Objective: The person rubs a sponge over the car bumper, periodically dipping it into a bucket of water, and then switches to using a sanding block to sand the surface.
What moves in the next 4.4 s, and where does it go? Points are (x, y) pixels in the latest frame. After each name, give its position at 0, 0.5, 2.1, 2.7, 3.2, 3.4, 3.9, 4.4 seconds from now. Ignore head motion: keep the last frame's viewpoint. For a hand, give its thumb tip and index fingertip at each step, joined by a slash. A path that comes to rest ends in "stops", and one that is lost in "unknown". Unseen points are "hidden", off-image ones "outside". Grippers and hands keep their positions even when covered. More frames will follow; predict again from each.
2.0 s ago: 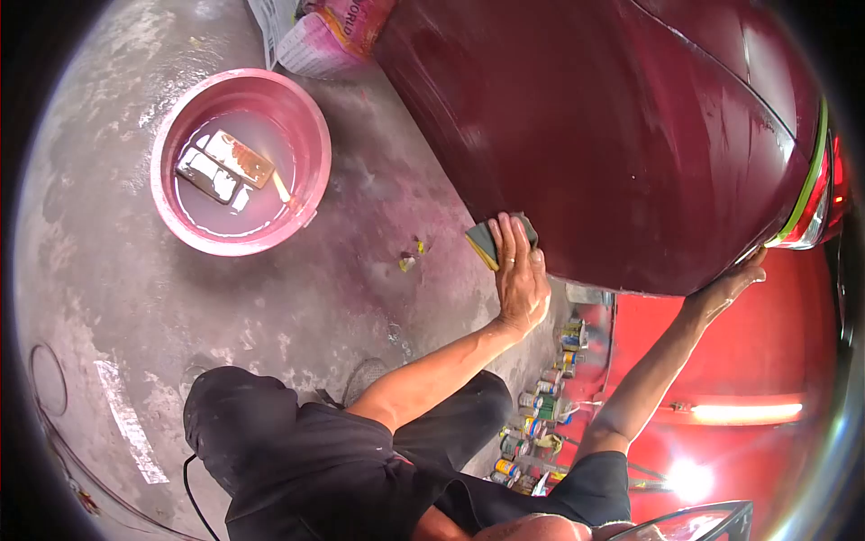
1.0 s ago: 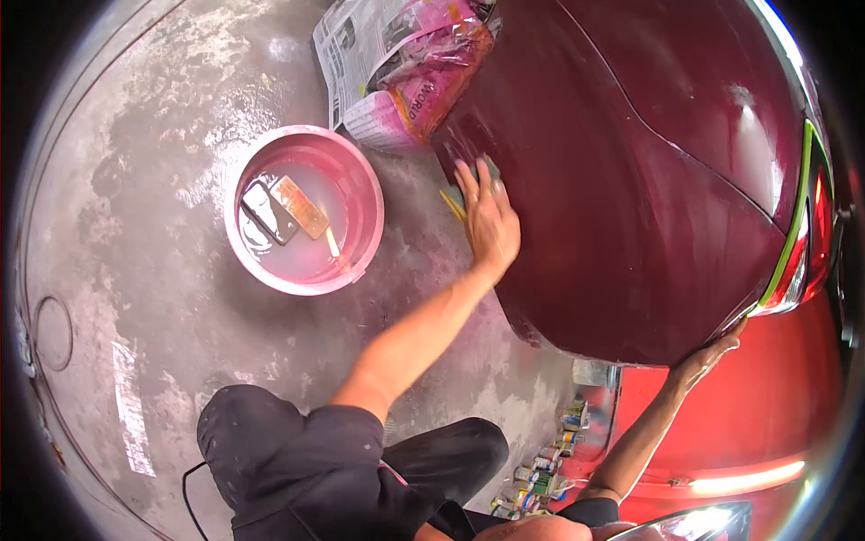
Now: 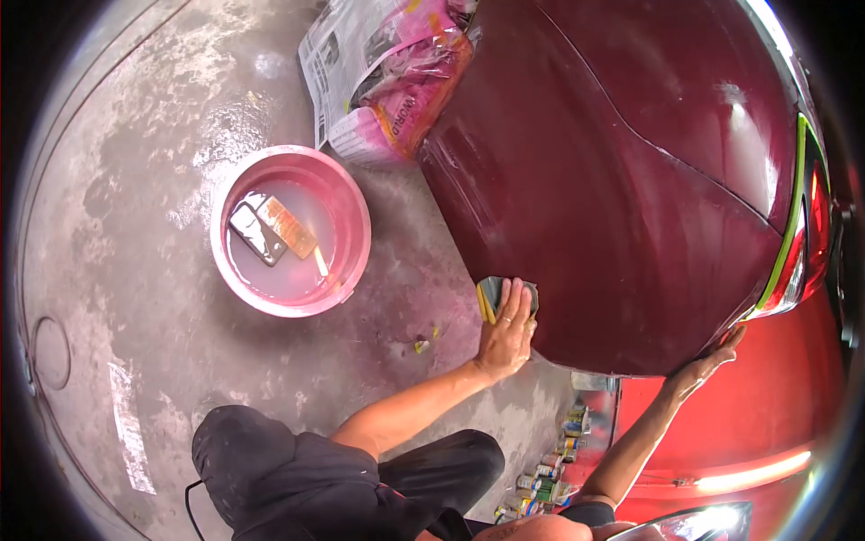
yellow sponge wrapped in grey sandpaper: (504, 299) (531, 302) hidden (547, 308) (572, 346) (522, 114) (486, 46) (490, 158)
left hand: (518, 298)/(516, 263) (538, 313)/(552, 283) (265, 178)/(270, 181) (562, 316)/(566, 283) (546, 303)/(550, 280) (558, 155)/(548, 116) (523, 61)/(506, 32) (523, 147)/(502, 109)
right hand: (736, 353)/(742, 324) (733, 355)/(739, 322) (725, 365)/(731, 330) (719, 355)/(738, 323) (721, 369)/(735, 322) (695, 379)/(723, 334) (681, 382)/(715, 339) (684, 384)/(715, 341)

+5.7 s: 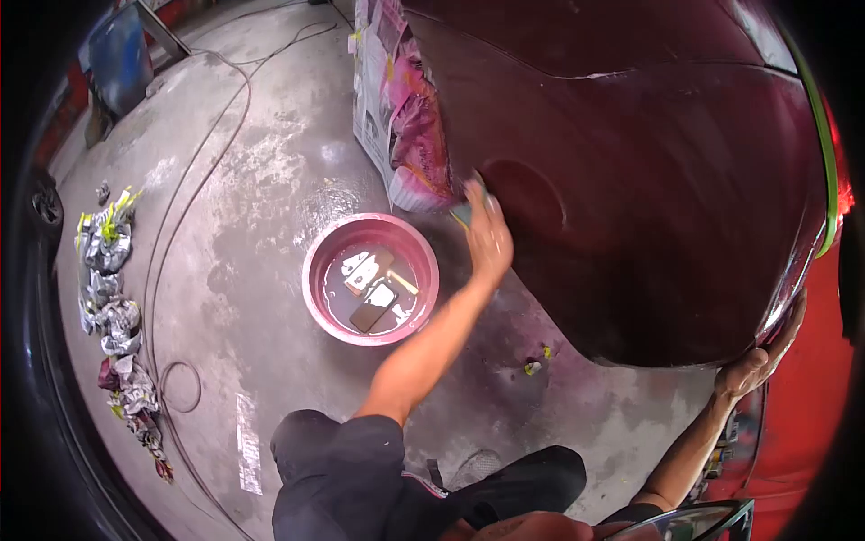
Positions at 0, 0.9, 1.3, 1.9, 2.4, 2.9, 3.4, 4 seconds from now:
yellow sponge wrapped in grey sandpaper: (468, 207) (474, 227) (464, 217) (505, 265) (491, 212) (446, 123) (434, 96) (348, 221)
left hand: (486, 190)/(468, 174) (489, 202)/(470, 185) (488, 200)/(471, 181) (526, 242)/(504, 212) (522, 212)/(498, 181) (467, 106)/(444, 93) (449, 67)/(431, 66) (376, 234)/(382, 216)
right hand: (763, 359)/(805, 292) (773, 342)/(814, 302) (774, 344)/(814, 307) (776, 346)/(815, 310) unknown

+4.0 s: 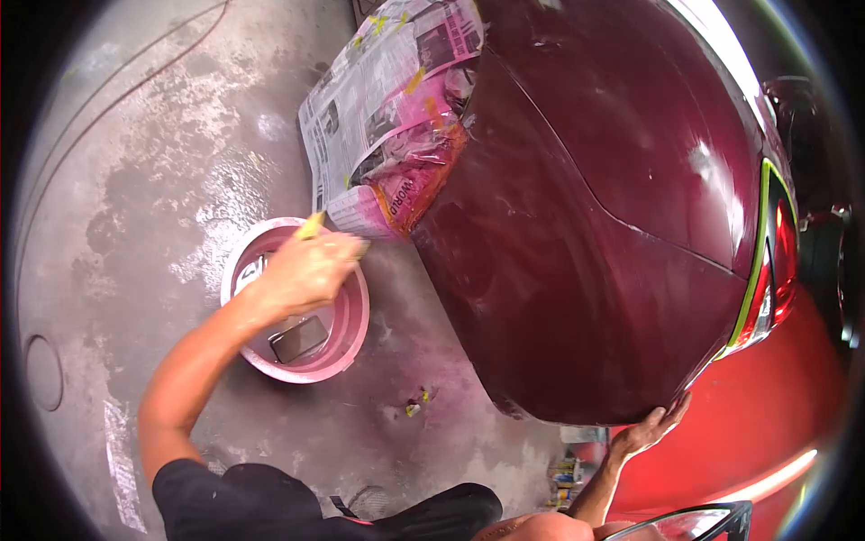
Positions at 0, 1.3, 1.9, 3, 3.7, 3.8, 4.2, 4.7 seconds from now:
yellow sponge wrapped in grey sandpaper: (322, 235) (266, 252) (267, 254) (287, 279) (294, 303) (287, 313) (304, 297) (401, 317)
left hand: (356, 265)/(364, 245) (280, 271)/(283, 255) (278, 280)/(284, 262) (265, 249)/(295, 266) (298, 292)/(288, 294) (299, 288)/(291, 291) (298, 277)/(294, 278) (370, 317)/(369, 314)
right hand: (667, 407)/(689, 390) (648, 347)/(690, 342) (621, 337)/(685, 337) (275, 296)/(310, 254) (293, 321)/(293, 310) (292, 330)/(293, 325) (317, 317)/(311, 297) (390, 329)/(370, 318)

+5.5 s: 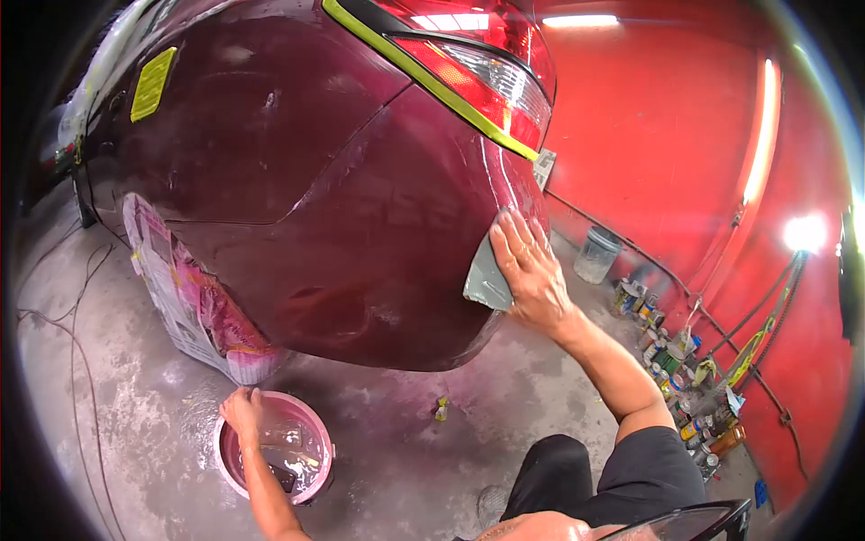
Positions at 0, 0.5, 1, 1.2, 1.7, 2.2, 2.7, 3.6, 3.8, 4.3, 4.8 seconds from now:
yellow sponge wrapped in grey sandpaper: (495, 275) (406, 165) (452, 204) (412, 159) (442, 199) (399, 154) (431, 183) (432, 190) (381, 148) (451, 200) (388, 142)
right hand: (504, 274)/(489, 217) (443, 181)/(417, 113) (471, 203)/(441, 138) (444, 175)/(409, 109) (465, 202)/(431, 133) (433, 180)/(400, 113) (455, 185)/(422, 124) (446, 190)/(414, 126) (424, 168)/(382, 104) (460, 198)/(424, 135) (425, 157)/(390, 95)

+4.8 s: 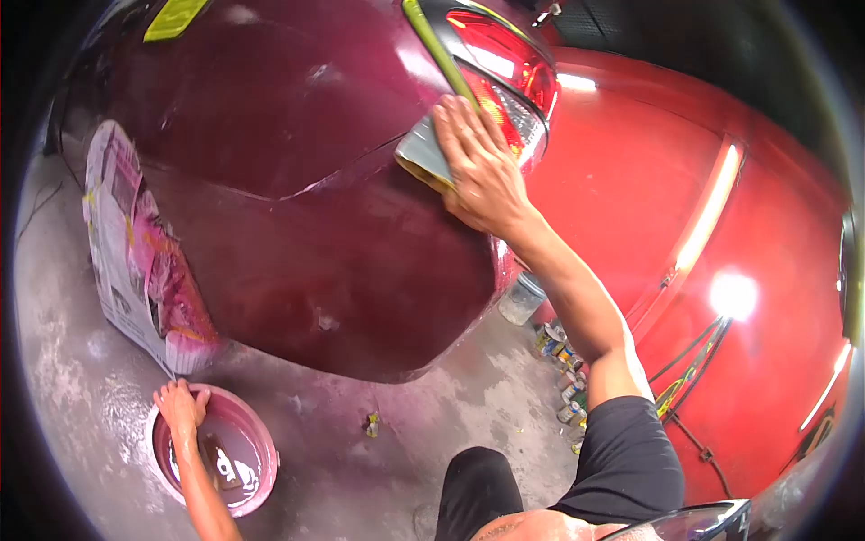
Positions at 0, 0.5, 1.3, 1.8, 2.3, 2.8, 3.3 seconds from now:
yellow sponge wrapped in grey sandpaper: (428, 154) (448, 181) (465, 219) (440, 177) (449, 183) (448, 182) (464, 231)
right hand: (454, 178)/(448, 114) (462, 208)/(457, 141) (451, 216)/(462, 155) (443, 191)/(447, 131) (464, 199)/(462, 135) (460, 205)/(460, 140) (466, 258)/(482, 197)

